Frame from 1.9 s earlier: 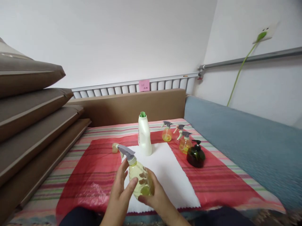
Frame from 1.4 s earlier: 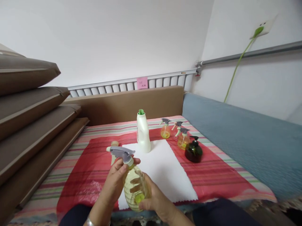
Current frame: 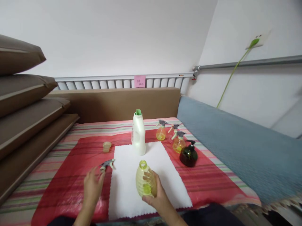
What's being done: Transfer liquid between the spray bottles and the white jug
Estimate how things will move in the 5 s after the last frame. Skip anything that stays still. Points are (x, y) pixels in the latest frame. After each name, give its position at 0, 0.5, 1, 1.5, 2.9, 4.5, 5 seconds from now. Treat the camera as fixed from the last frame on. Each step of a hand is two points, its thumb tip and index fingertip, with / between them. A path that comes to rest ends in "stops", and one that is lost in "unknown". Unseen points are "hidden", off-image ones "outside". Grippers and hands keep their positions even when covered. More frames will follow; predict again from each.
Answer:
yellow ribbed spray bottle body: (145, 180) (123, 183) hidden hidden (126, 183) stops
white jug with green spout: (138, 134) (138, 134) (137, 134) (146, 134) (160, 182) hidden hidden
left hand: (106, 170)/(100, 166) (128, 186)/(120, 172) unknown
right hand: (143, 196)/(149, 171) (139, 174)/(141, 158) (138, 133)/(139, 134) (150, 135)/(152, 133) (164, 175)/(163, 170) unknown

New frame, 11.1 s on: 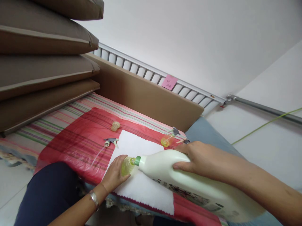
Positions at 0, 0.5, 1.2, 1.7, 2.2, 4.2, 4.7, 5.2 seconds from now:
yellow ribbed spray bottle body: (127, 166) (127, 167) (127, 165) (125, 165) (123, 166) hidden (112, 165) (121, 171)
grey trigger spray head with tube: (111, 141) (111, 141) (111, 141) (111, 141) (111, 141) (115, 135) (173, 140) (177, 137)
white jug with green spout: (191, 180) (191, 180) (189, 178) (177, 191) (166, 136) (144, 124) stops
left hand: (128, 172)/(128, 157) (128, 172)/(128, 157) (128, 172)/(127, 156) (126, 171)/(125, 155) (124, 170)/(122, 155) unknown
right hand: (176, 164)/(180, 161) (175, 164)/(180, 161) (173, 162)/(178, 159) (178, 176)/(176, 173) (172, 142)/(173, 145) (116, 139)/(117, 132) (177, 143)/(175, 132) (187, 139)/(182, 126)

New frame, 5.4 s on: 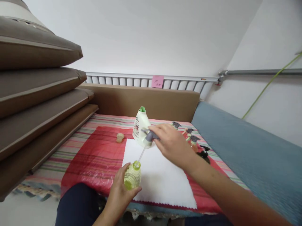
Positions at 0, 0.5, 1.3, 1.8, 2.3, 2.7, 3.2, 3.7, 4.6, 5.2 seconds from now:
yellow ribbed spray bottle body: (133, 176) (136, 174) (139, 176) (137, 176) (138, 177) (140, 177) (137, 174) (138, 175) (138, 175) (137, 172)
grey trigger spray head with tube: (151, 136) (140, 155) (148, 157) (146, 157) (149, 158) (150, 158) (145, 156) (141, 151) (145, 153) (146, 152)
left hand: (136, 184)/(128, 165) (140, 184)/(131, 163) (143, 185)/(135, 163) (142, 185)/(134, 163) (143, 186)/(135, 163) (145, 185)/(136, 162) (144, 182)/(135, 160) (145, 183)/(135, 161) (144, 183)/(134, 162) (144, 177)/(134, 159)
right hand: (156, 139)/(147, 133) (145, 157)/(136, 151) (144, 159)/(138, 154) (147, 159)/(143, 152) (143, 165)/(141, 156) (144, 166)/(144, 159) (144, 161)/(140, 154) (142, 166)/(140, 155) (140, 164)/(140, 155) (136, 162)/(137, 153)

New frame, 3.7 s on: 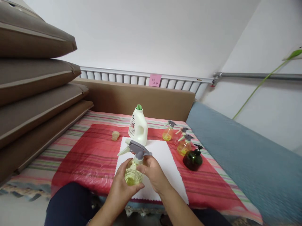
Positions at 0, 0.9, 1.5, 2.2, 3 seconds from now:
grey trigger spray head with tube: (137, 149) (141, 152) (141, 150) (145, 159) (135, 154)
left hand: (140, 181)/(130, 160) (139, 181)/(129, 160) (139, 175)/(130, 157) (141, 189)/(136, 162) (138, 183)/(135, 162)
right hand: (137, 164)/(136, 154) (135, 162)/(135, 153) (132, 161)/(133, 151) (140, 171)/(135, 158) (137, 162)/(135, 153)

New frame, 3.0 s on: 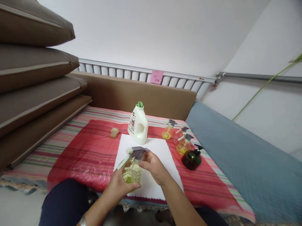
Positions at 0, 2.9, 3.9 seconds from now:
yellow ribbed spray bottle body: (132, 173) (168, 138) (168, 138)
grey trigger spray head with tube: (137, 153) (171, 127) (171, 127)
right hand: (138, 162)/(136, 151) (159, 174)/(160, 162) (166, 147)/(171, 130)

